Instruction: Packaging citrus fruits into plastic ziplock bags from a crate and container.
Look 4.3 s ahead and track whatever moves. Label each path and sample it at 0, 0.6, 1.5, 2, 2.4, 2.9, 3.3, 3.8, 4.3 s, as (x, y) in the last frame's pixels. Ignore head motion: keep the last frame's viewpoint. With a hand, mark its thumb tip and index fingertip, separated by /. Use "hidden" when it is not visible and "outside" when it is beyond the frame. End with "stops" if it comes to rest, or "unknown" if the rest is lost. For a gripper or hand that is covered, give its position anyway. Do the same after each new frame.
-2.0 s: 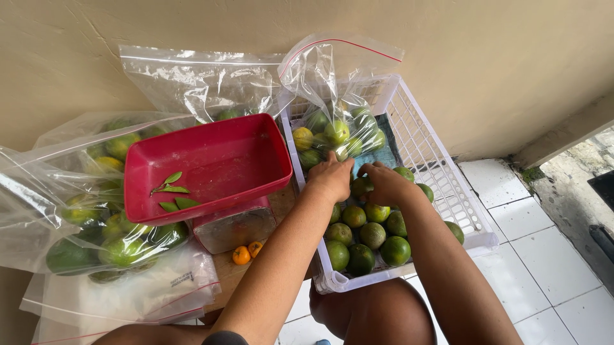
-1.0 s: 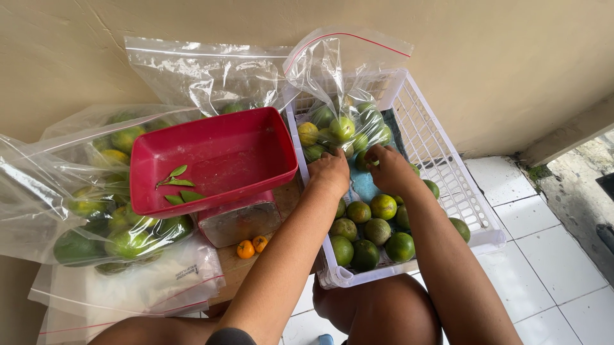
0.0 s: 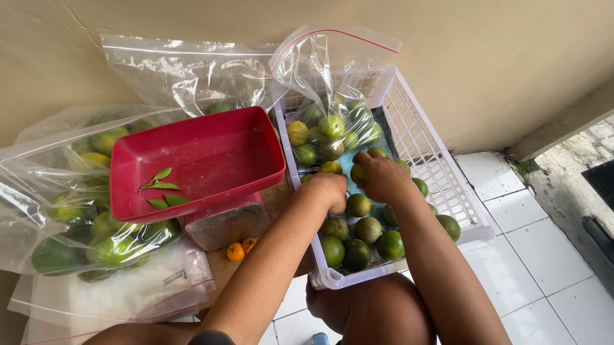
yellow-green citrus fruit: (358, 205) (358, 205) (370, 184) (361, 185) (372, 185) (356, 176) (369, 162) (376, 161) (372, 148)
light green citrus fruit: (361, 173) (357, 160) (357, 160) (351, 162) (341, 148) (346, 151) (348, 149) (334, 139) (336, 138)
left hand: (334, 201)/(337, 188) (350, 195)/(346, 178) (350, 196)/(352, 171) (364, 174)/(352, 156) (357, 153)/(347, 143) (350, 137)/(353, 141) (344, 122)/(351, 145) (337, 114)/(338, 135) (320, 112)/(340, 135)
right hand: (359, 187)/(356, 163) (377, 189)/(377, 174) (357, 181)/(362, 182) (360, 150)/(358, 174) (372, 174)/(367, 155) (343, 184)/(354, 152) (352, 167)/(364, 149) (372, 127)/(352, 152) (370, 126)/(357, 138)

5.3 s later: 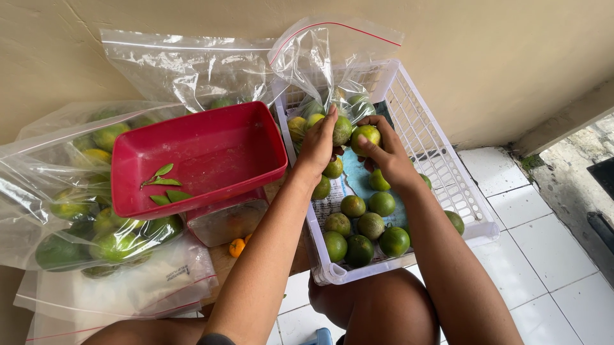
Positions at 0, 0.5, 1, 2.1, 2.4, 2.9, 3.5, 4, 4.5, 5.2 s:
yellow-green citrus fruit: (366, 139) (366, 143) (366, 134) (373, 146) (365, 153) (362, 150) (356, 132) (369, 121) (292, 115) (157, 157)
light green citrus fruit: (340, 130) (336, 133) (335, 127) (342, 175) (344, 185) (355, 169) stops
left hand: (331, 102)/(340, 123) (321, 104)/(340, 121) (345, 109)/(341, 118) (362, 175)/(341, 178) (352, 169)/(335, 172) (364, 161)/(359, 135) (341, 125)/(352, 114) (352, 120)/(352, 110) (292, 112)/(275, 92) (121, 153)/(121, 147)
right hand: (359, 136)/(359, 125) (380, 119)/(357, 128) (355, 133)/(364, 120) (381, 121)/(375, 131) (373, 129)/(363, 139) (371, 126)/(359, 127) (354, 134)/(364, 119) (374, 116)/(373, 98) (300, 118)/(285, 83) (157, 185)/(138, 146)

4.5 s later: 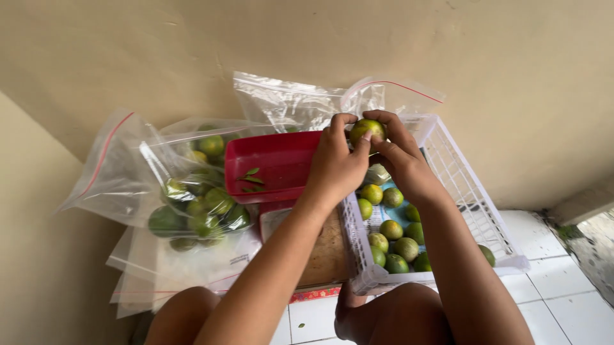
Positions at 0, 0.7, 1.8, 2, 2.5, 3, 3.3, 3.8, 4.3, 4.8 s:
yellow-green citrus fruit: (366, 135) (260, 155) (257, 159) (257, 158) (264, 159) stops
left hand: (368, 132)/(354, 120) (232, 150)/(227, 148) (229, 161)/(226, 151) (234, 160)/(227, 148) (245, 162)/(242, 153) (250, 161)/(246, 153) (281, 166)/(279, 154) (378, 211)/(400, 190) (385, 203)/(387, 188) (370, 212)/(376, 203)
right hand: (373, 137)/(364, 114) (254, 175)/(246, 146) (259, 173)/(253, 144) (260, 175)/(253, 144) (264, 170)/(260, 146) (274, 166)/(270, 144) (296, 167)/(291, 146) (381, 192)/(378, 175) (408, 209)/(407, 207) (402, 236)/(415, 224)

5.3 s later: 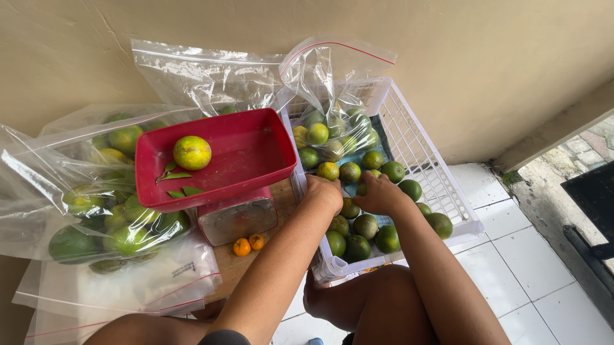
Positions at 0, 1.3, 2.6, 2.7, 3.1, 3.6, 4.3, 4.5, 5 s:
dark green citrus fruit: (392, 172) (389, 171) (384, 169) (370, 166) (365, 149) (358, 147) (349, 137) (359, 136) (358, 142)
olive green citrus fruit: hidden (375, 179) hidden hidden (371, 175) (371, 185) (381, 154) (382, 153) (386, 151)
left hand: (330, 193)/(336, 184) (357, 184)/(356, 168) (366, 182)/(369, 166) (374, 173)/(371, 157) (384, 152)/(358, 146) (356, 124)/(363, 133) (367, 143)/(342, 128) (378, 146)/(364, 122) (378, 142)/(368, 134)
right hand: (349, 200)/(361, 184) (385, 188)/(388, 172) (380, 166)/(391, 167) (381, 156)/(384, 163) (383, 152)/(378, 155) (364, 194)/(376, 179) (397, 138)/(376, 143) (399, 137)/(379, 142) (395, 137)/(382, 138)

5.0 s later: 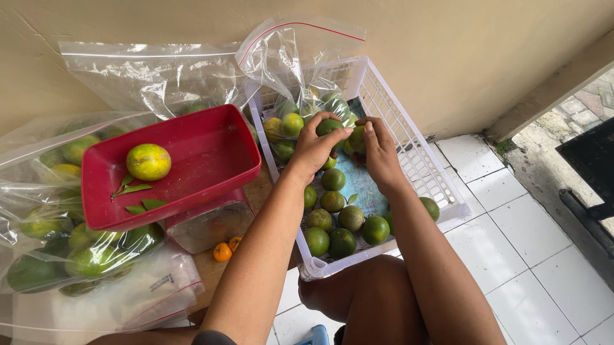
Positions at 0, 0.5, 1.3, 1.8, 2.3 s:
left hand: (352, 129)/(342, 121) (332, 116)/(344, 127) (344, 119)/(343, 110) (330, 114)/(347, 117) (345, 120)/(339, 110)
right hand: (370, 123)/(357, 124) (378, 121)/(356, 127) (358, 124)/(370, 116) (382, 119)/(362, 117) (358, 125)/(373, 118)

